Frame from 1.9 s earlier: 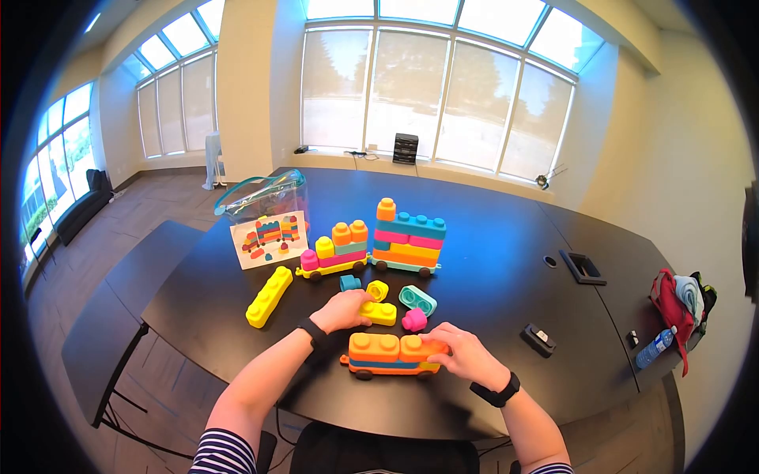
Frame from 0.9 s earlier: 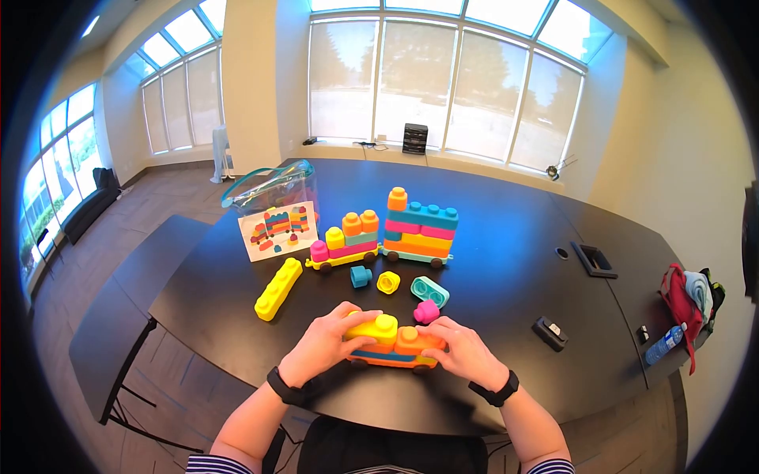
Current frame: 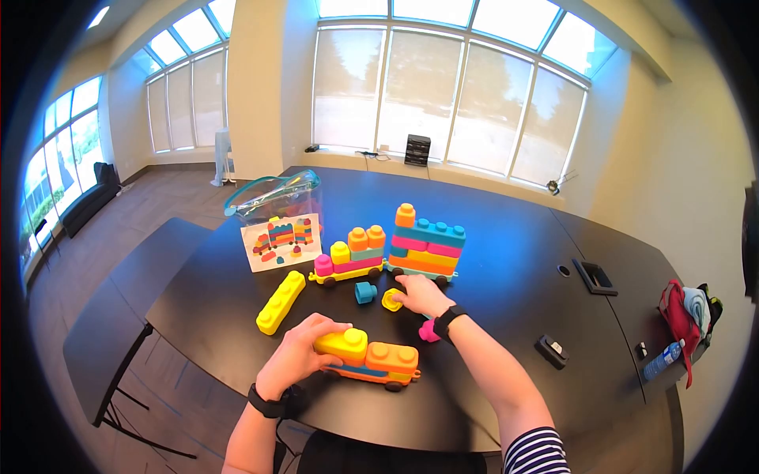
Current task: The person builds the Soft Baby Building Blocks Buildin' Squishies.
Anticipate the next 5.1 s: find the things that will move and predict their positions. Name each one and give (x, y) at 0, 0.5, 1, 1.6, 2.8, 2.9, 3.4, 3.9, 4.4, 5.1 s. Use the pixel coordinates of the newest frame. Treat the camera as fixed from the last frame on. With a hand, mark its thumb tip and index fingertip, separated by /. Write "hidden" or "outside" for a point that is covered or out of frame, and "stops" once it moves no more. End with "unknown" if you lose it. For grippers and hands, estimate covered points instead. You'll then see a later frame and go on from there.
orange toy wagon with stacked blocks: (375, 365) (371, 364) (370, 367) (370, 367) (373, 369) (373, 370) (377, 370) (387, 374) stops
yellow two-stud block: (343, 345) (339, 346) (338, 345) (340, 345) (342, 343) (344, 344) (351, 346) (366, 349) (371, 351) (377, 360)
yellow one-stud block: (393, 300) (388, 315) (381, 344) (379, 350) (388, 352) stops
blue one-stud block: (365, 293) (365, 293) (365, 293) (365, 293) (422, 340) (416, 344) (419, 346) (429, 348) stops
long yellow four-stud block: (281, 302) (281, 302) (281, 302) (281, 302) (281, 302) (281, 302) (281, 302) (281, 302) (281, 302) (291, 269)
left hand: (340, 363)/(349, 327) (340, 363)/(348, 328) (341, 361)/(337, 324) (342, 360)/(336, 325) (344, 361)/(338, 325) (345, 361)/(339, 325) (348, 361)/(347, 327) (359, 363)/(360, 330) (363, 371)/(364, 331) (288, 292)/(278, 265)
right hand: (392, 297)/(397, 279) (387, 323)/(388, 305) (378, 352)/(381, 326) (384, 340)/(379, 327) (418, 356)/(415, 324) (411, 360)/(411, 328) (414, 361)/(414, 333) (406, 367)/(411, 337) (409, 365)/(416, 339) (413, 367)/(418, 327)

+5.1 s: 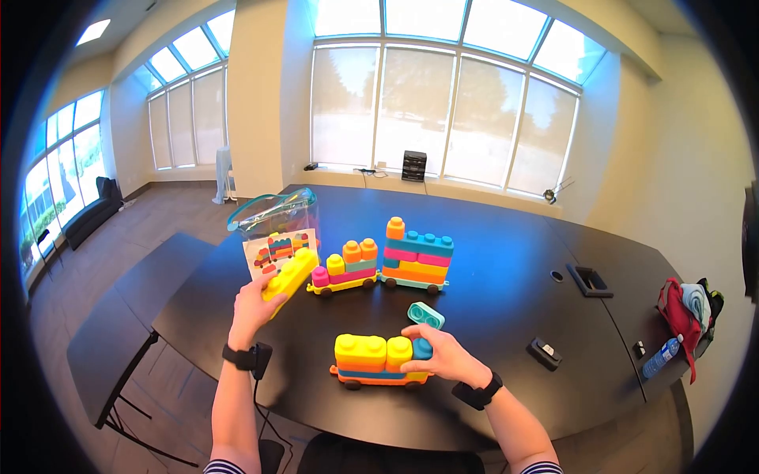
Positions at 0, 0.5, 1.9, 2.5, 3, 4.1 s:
orange toy wagon with stacked blocks: (379, 374) (383, 373) (347, 363) (380, 356) stops
yellow two-stud block: (361, 351) (361, 351) (328, 351) (362, 341) stops
yellow one-stud block: (400, 352) (400, 352) (359, 348) (395, 341) stops
blue one-stud block: (422, 350) (422, 357) (383, 344) (417, 341) stops
long yellow four-stud block: (289, 278) (384, 337) (349, 328) (389, 322) (385, 320) (382, 327)
mint two-stud block: (426, 315) (426, 315) (421, 321) (443, 324) (425, 282) (385, 309)
left hand: (287, 300)/(277, 276) (365, 350)/(381, 318) (327, 352)/(343, 313) (365, 342)/(383, 306) (360, 328)/(359, 303) (362, 329)/(357, 305)
right hand: (401, 366)/(406, 330) (421, 346)/(418, 317) (419, 347)/(414, 310) (434, 335)/(439, 311) (425, 296)/(428, 257) (397, 309)/(382, 284)

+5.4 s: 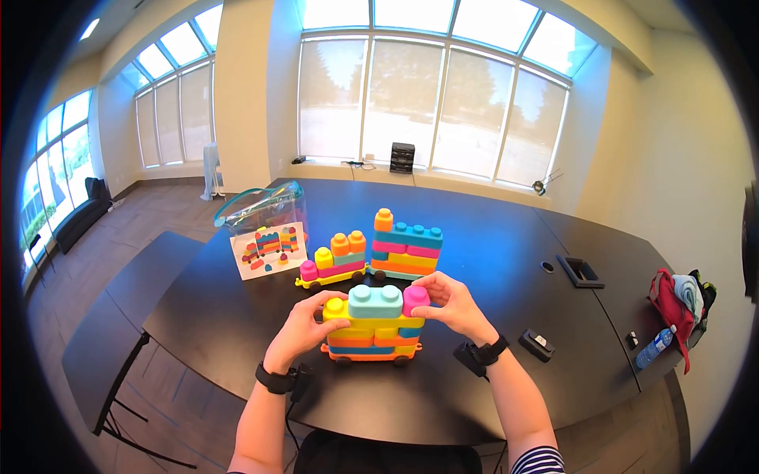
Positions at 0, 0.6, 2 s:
orange toy wagon with stacked blocks: (374, 350) (404, 345) (469, 290)
yellow two-stud block: (352, 333) (388, 332) (460, 269)
yellow one-stud block: (385, 334) (421, 329) (482, 277)
blue one-stud block: (409, 332) (443, 326) hidden
long yellow four-stud block: (374, 321) (409, 318) (475, 263)
mint two-stud block: (376, 302) (414, 298) (483, 249)
pink one-stud block: (416, 301) (454, 297) (511, 255)
left hand: (350, 324)/(344, 299) (374, 326)/(376, 282) (427, 256)/(432, 232)
right hand: (411, 312)/(413, 288) (434, 327)/(434, 298) (490, 279)/(500, 264)

